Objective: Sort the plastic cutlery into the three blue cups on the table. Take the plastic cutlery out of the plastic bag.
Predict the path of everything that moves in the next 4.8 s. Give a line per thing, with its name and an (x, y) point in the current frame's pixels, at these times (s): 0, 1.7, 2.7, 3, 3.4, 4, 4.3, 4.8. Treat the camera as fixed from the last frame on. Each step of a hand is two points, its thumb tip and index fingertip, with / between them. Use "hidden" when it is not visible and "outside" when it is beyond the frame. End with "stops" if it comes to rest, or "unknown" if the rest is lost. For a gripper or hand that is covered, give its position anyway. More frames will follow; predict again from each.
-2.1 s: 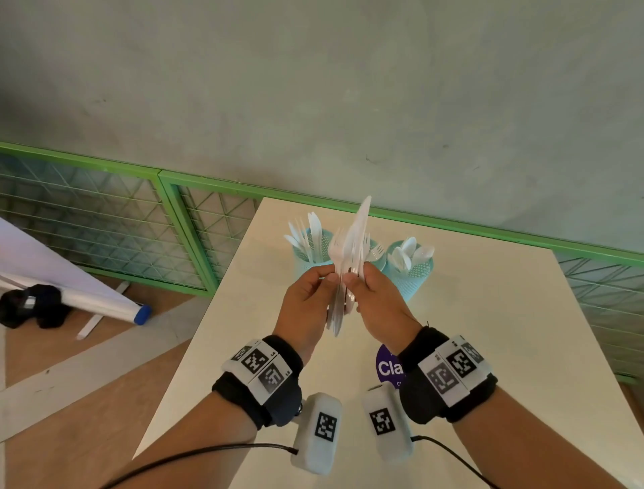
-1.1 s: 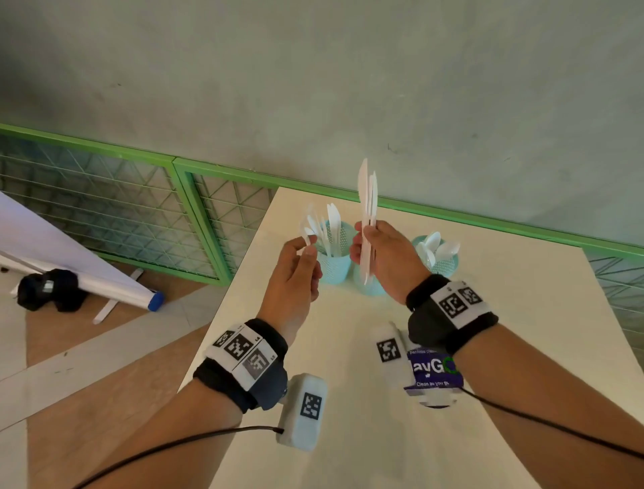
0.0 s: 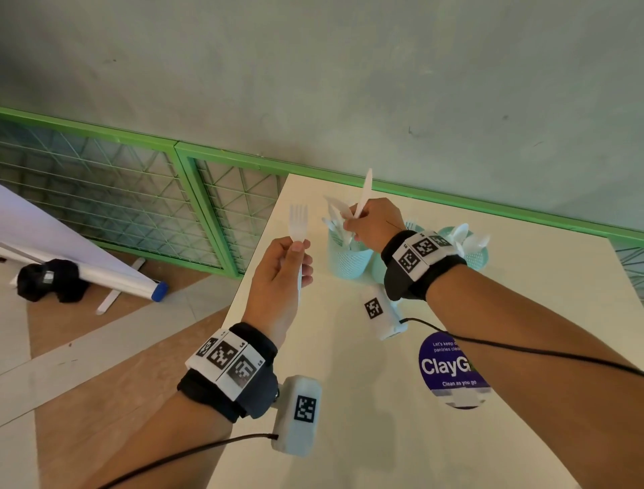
clear plastic bag: hidden outside outside outside outside (508, 460) (510, 452) (488, 478)

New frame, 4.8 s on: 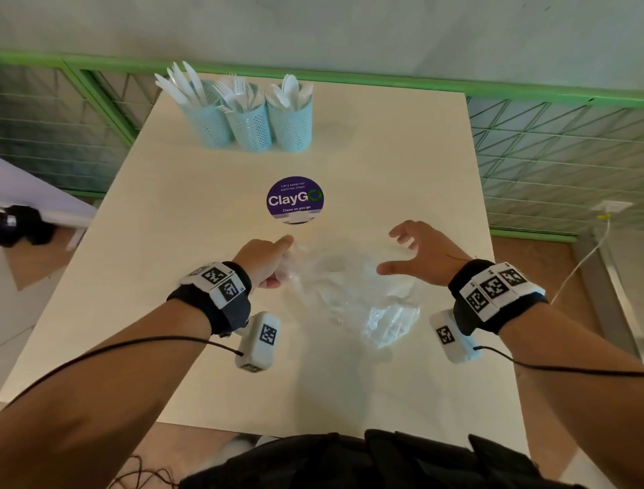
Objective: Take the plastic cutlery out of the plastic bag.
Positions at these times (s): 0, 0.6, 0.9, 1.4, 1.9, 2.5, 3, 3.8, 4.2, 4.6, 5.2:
clear plastic bag: (352, 292) (365, 296) (361, 290) (363, 292) (346, 275) (340, 268) (344, 278) (326, 271) (329, 262) (317, 253) (314, 254)
bunch of mixed white plastic cutlery: hidden hidden hidden hidden hidden hidden hidden hidden hidden (350, 225) (332, 238)
left hand: (292, 234)/(290, 257) (328, 249)/(309, 239) (318, 223)/(311, 243) (331, 252)/(315, 246) (283, 238)/(281, 252) (293, 282)/(303, 217) (296, 254)/(286, 227) (296, 244)/(283, 254) (282, 225)/(270, 242) (261, 214)/(255, 224) (266, 213)/(265, 220)
right hand: (378, 269)/(390, 237) (409, 329)/(399, 271) (422, 282)/(410, 261) (379, 275)/(408, 268) (421, 274)/(414, 271) (368, 297)/(370, 221) (357, 289)/(348, 233) (340, 269)/(346, 251) (342, 264)/(352, 246) (341, 243)/(343, 232) (343, 248)/(348, 234)

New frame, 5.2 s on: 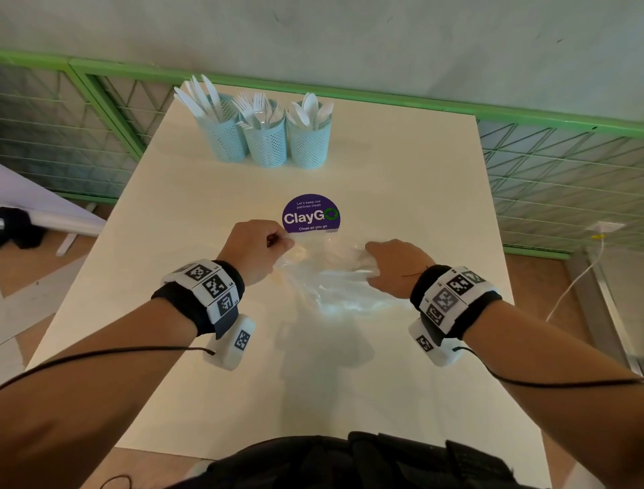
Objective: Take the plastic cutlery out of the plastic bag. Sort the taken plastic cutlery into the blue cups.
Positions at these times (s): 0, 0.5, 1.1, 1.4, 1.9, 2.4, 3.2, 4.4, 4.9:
clear plastic bag: (335, 277) (334, 282) (344, 278) (341, 284) (346, 283) (354, 284) (329, 282) stops
bunch of mixed white plastic cutlery: (354, 262) (337, 262) (352, 225) (344, 196) (360, 239) (371, 211) (298, 134) (178, 178) (179, 180)
left hand: (290, 236)/(287, 243) (292, 241)/(290, 248) (294, 238)/(287, 248) (295, 245)/(290, 235) (293, 245)/(291, 243) (292, 243)/(290, 240) (315, 141)/(330, 159) (196, 175)/(218, 174) (197, 176)/(220, 175)
right hand: (366, 273)/(370, 259) (355, 291)/(358, 266) (355, 253)/(360, 240) (344, 226)/(346, 215) (372, 255)/(372, 236) (382, 238)/(390, 231) (281, 166)/(294, 158) (193, 185)/(200, 185) (204, 186)/(205, 181)

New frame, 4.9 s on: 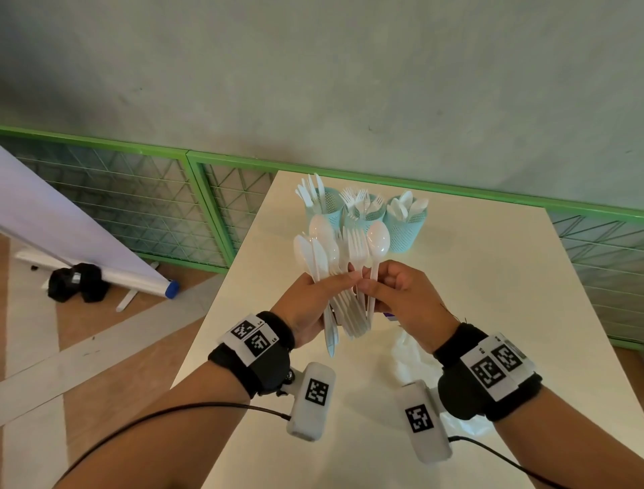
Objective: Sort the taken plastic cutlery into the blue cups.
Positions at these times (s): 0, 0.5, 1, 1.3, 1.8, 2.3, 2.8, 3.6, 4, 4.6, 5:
bunch of mixed white plastic cutlery: (335, 275) (341, 269) (361, 256) (348, 230) (347, 213) (338, 219) (312, 219) (309, 222) (307, 219) (327, 220) (339, 218)
white plastic spoon: (375, 262) (377, 260) (401, 253) (439, 175) (415, 204) hidden hidden hidden hidden hidden hidden
white plastic fork: hidden hidden hidden hidden hidden (357, 212) (366, 187) hidden hidden hidden hidden
white plastic fork: hidden hidden hidden hidden hidden hidden (326, 205) (372, 171) (368, 184) hidden hidden
left hand: (358, 274)/(365, 270) (362, 269)/(367, 266) (384, 255)/(385, 258) (368, 226)/(369, 233) (363, 207)/(364, 217) (354, 213)/(357, 213) (332, 217)/(334, 214) (329, 216)/(334, 220) (328, 213)/(323, 223) (348, 226)/(357, 221) (365, 221)/(368, 208)
right hand: (360, 282)/(359, 278) (368, 276)/(365, 279) (395, 259)/(399, 262) (434, 175)/(434, 180) (418, 209)/(419, 193) (359, 225)/(352, 213) (372, 194)/(370, 196) (369, 159)/(366, 171) (365, 180)/(365, 193) (318, 213)/(332, 217) (337, 202)/(341, 212)

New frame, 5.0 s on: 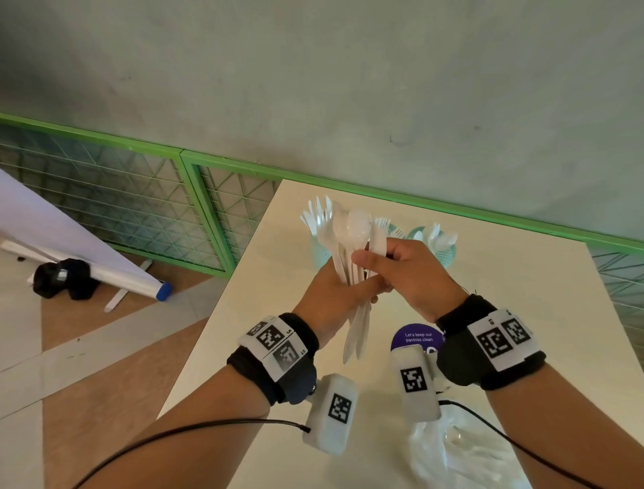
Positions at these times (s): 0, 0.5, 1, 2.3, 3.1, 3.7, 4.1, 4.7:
bunch of mixed white plastic cutlery: (354, 270) (344, 266) (328, 259) (275, 258) (348, 260) (375, 264) (369, 269) (372, 264)
white plastic fork: (375, 257) (382, 243) (366, 231) hidden hidden hidden hidden hidden
white plastic spoon: hidden hidden hidden (303, 233) (432, 243) hidden hidden hidden
white plastic spoon: hidden hidden hidden hidden hidden hidden (387, 259) (454, 214)
left hand: (387, 279)/(391, 261) (377, 268)/(379, 287) (354, 259)/(365, 272) (298, 255)/(308, 258) (371, 262)/(369, 270) (391, 286)/(398, 264) (372, 272)/(390, 277) (376, 269)/(386, 275)
right hand: (352, 252)/(356, 259) (367, 223)/(368, 234) (346, 243)/(349, 261) (312, 225)/(314, 234) (442, 252)/(433, 254) (369, 269)/(373, 271) (381, 260)/(379, 276) (448, 214)/(439, 218)

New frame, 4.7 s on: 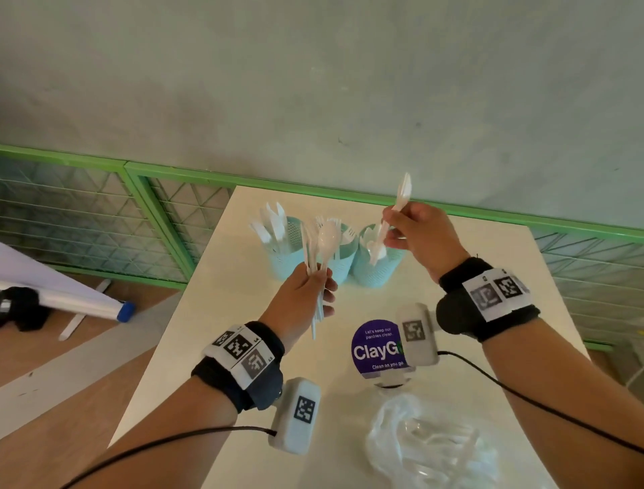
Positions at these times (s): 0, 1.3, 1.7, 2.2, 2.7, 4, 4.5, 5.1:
bunch of mixed white plastic cutlery: (318, 267) (320, 260) (315, 265) (315, 266) (296, 262) (267, 266) (266, 266) (274, 262)
white plastic spoon: hidden (333, 249) (333, 249) (333, 250) (331, 246) (337, 183) (370, 189) (376, 222)
left hand: (323, 272)/(333, 277) (320, 266)/(352, 281) (309, 270)/(333, 263) (305, 276)/(332, 279) (296, 261)/(320, 284) (268, 276)/(275, 279) (267, 281)/(274, 281) (275, 276)/(283, 279)
right hand: (388, 212)/(381, 217) (321, 256)/(316, 268) (322, 254)/(330, 270) (321, 255)/(326, 269) (323, 252)/(303, 266) (331, 190)/(320, 200) (355, 191)/(360, 201) (370, 238)/(374, 232)

